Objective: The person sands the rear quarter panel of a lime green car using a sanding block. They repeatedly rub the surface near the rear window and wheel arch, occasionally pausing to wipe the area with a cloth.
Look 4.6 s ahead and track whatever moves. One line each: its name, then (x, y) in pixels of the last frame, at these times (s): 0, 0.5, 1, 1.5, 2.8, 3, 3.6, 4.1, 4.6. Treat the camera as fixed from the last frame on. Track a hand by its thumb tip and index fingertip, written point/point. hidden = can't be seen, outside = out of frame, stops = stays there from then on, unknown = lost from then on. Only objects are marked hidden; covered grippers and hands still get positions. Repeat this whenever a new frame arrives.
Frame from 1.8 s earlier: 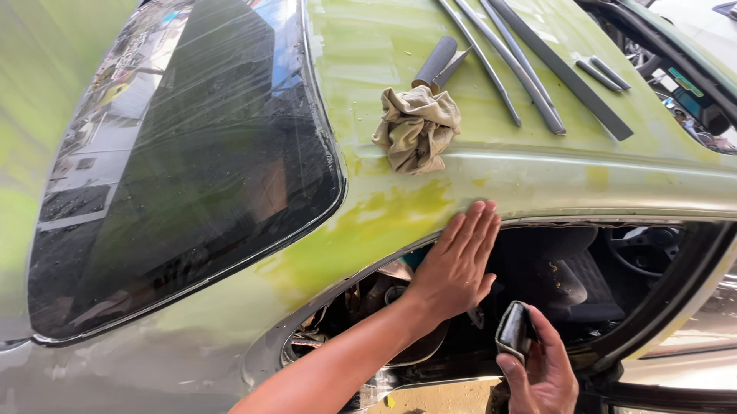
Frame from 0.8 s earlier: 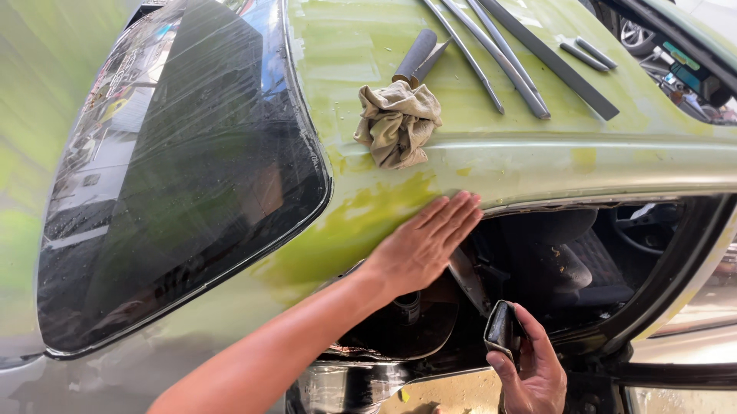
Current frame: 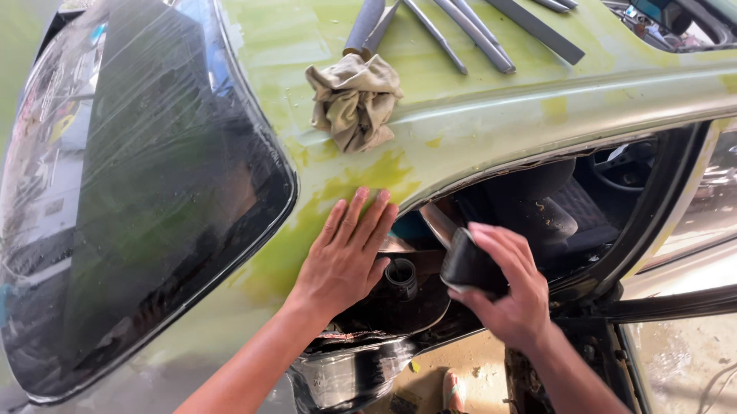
black sanding block: (472, 265) (392, 193) (369, 210) (359, 207) (371, 194) (381, 202) (376, 203) (349, 197) (334, 213)
left hand: (389, 258)/(395, 208) (264, 244)/(233, 235) (252, 251)/(234, 258) (254, 247)/(238, 258) (251, 246)/(239, 260) (246, 245)/(234, 258) (249, 247)/(235, 259) (250, 249)/(237, 261) (255, 249)/(241, 261)
right hand: (452, 285)/(476, 236) (394, 219)/(383, 209) (371, 229)/(356, 234) (363, 208)/(356, 230) (378, 200)/(365, 217) (387, 208)/(379, 229) (389, 199)/(369, 229) (366, 198)/(344, 225) (342, 215)/(329, 239)

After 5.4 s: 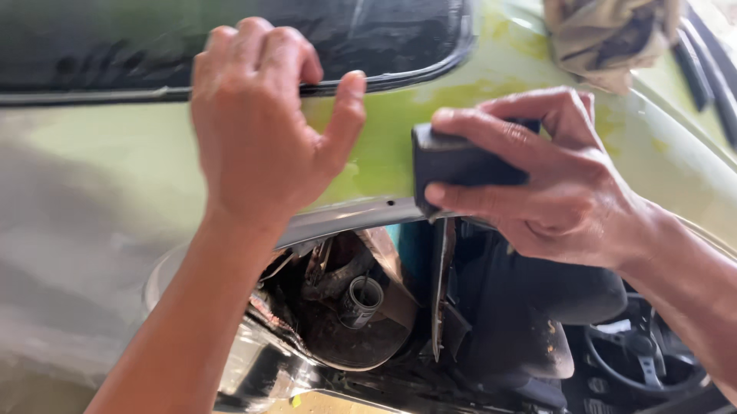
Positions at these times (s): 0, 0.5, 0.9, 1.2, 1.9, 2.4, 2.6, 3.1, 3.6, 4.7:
black sanding block: (470, 163) (453, 165) (441, 166) (442, 167) (463, 152) (483, 136) (492, 156) (538, 164) (557, 107) (560, 96)
right hand: (464, 181)/(435, 203) (453, 174)/(418, 204) (443, 175)/(408, 207) (441, 178)/(411, 207) (455, 168)/(434, 193) (488, 146)/(450, 177) (504, 168)/(470, 197) (553, 168)/(509, 200) (549, 140)/(532, 150) (559, 124)/(538, 128)

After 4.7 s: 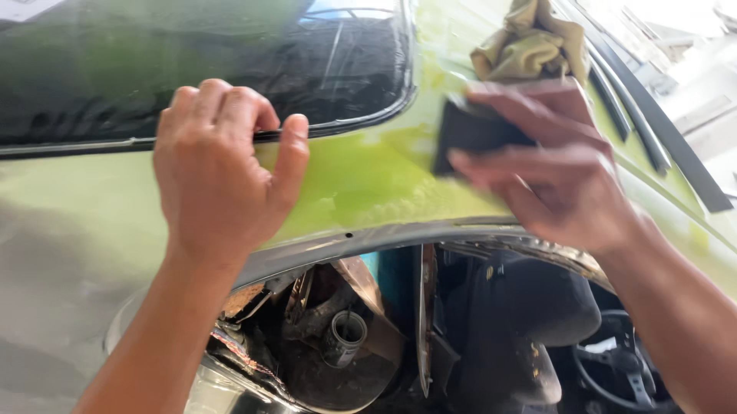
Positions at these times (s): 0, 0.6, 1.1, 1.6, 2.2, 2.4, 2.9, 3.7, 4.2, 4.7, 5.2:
black sanding block: (481, 138) (458, 163) (407, 115) (407, 203) (372, 199) (332, 140) (346, 206) (325, 149) (400, 198) (398, 121) (438, 182)
left hand: (295, 121)/(266, 133) (296, 121)/(267, 134) (287, 118)/(266, 133) (290, 117)/(265, 133) (251, 106)/(259, 120) (246, 110)/(256, 126) (199, 93)/(222, 82) (237, 110)/(230, 90) (246, 102)/(237, 88) (258, 111)/(246, 97) (273, 113)/(253, 100)
right hand: (486, 161)/(465, 165) (470, 187)/(438, 188) (398, 149)/(380, 145) (415, 216)/(386, 240) (370, 224)/(351, 238) (329, 172)/(312, 175) (359, 218)/(325, 247) (330, 184)/(302, 181) (407, 217)/(380, 234) (409, 145)/(374, 155) (441, 204)/(417, 216)

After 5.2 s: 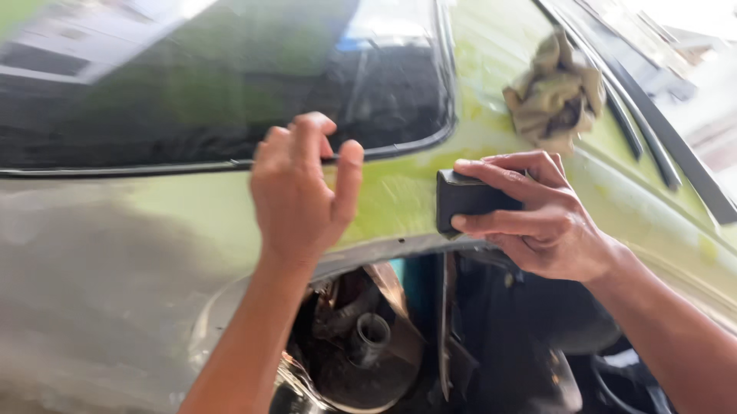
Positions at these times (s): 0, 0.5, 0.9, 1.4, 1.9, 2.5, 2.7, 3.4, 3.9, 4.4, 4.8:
black sanding block: (477, 200) (582, 329) outside outside outside outside outside (581, 189) (497, 193) (493, 202) (480, 291)
left hand: (352, 147)/(333, 135) (473, 258)/(409, 190) (602, 306)/(629, 226) (475, 302)/(494, 232) (553, 276)/(605, 207) (453, 284)/(510, 227) (415, 284)/(459, 231) (448, 260)/(454, 184) (372, 172)/(348, 156) (366, 178)/(344, 162) (469, 305)/(480, 316)
right hand: (479, 218)/(460, 227) (587, 350)/(592, 320) outside/(536, 408) outside/(479, 413) outside outside outside/(469, 413) (564, 221)/(572, 171) (499, 218)/(467, 164) (492, 237)/(468, 179) (470, 341)/(473, 265)

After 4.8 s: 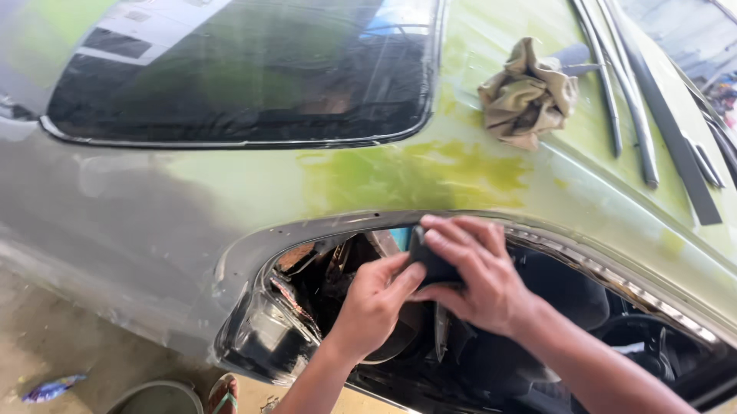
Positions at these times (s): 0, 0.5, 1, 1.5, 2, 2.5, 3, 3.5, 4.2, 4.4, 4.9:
black sanding block: (434, 256) (436, 282) (445, 261) (446, 173) (443, 175) (449, 174) (445, 192) (434, 184) (425, 168) (427, 197) (430, 190)
left hand: (423, 267)/(434, 277) (431, 296)/(443, 283) (427, 273)/(440, 260) (369, 149)/(362, 136) (369, 151)/(355, 144) (369, 143)/(351, 143) (369, 143)/(353, 143) (367, 142)/(351, 145) (366, 145)/(350, 147) (367, 145)/(351, 146) (366, 138)/(350, 139)
right hand: (422, 294)/(429, 235) (425, 315)/(432, 261) (441, 287)/(442, 235) (437, 201)/(438, 139) (434, 206)/(435, 138) (434, 205)/(441, 142) (427, 213)/(443, 157) (412, 223)/(428, 164) (405, 199)/(425, 141) (405, 217)/(420, 159) (412, 210)/(431, 151)

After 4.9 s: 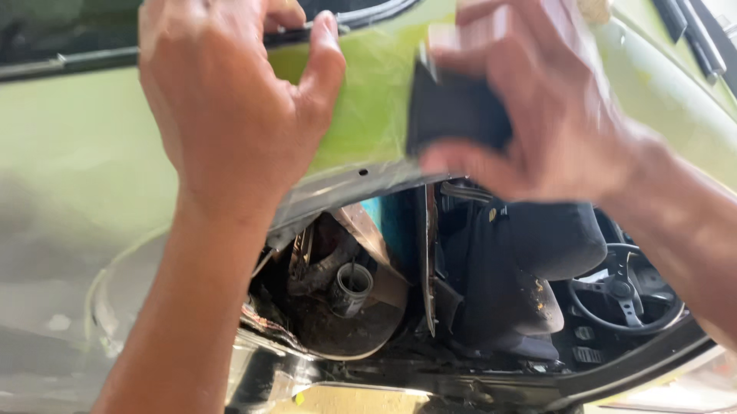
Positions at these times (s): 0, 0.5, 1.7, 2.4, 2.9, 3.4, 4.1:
black sanding block: (458, 112) hidden (422, 63) (482, 108) (508, 40) (513, 63) (476, 4)
left hand: (324, 27)/(292, 35) (325, 43)/(295, 42) (316, 35)/(299, 46) (312, 34)/(293, 41) (315, 39)/(300, 41) (317, 39)/(303, 46) (322, 35)/(304, 39)

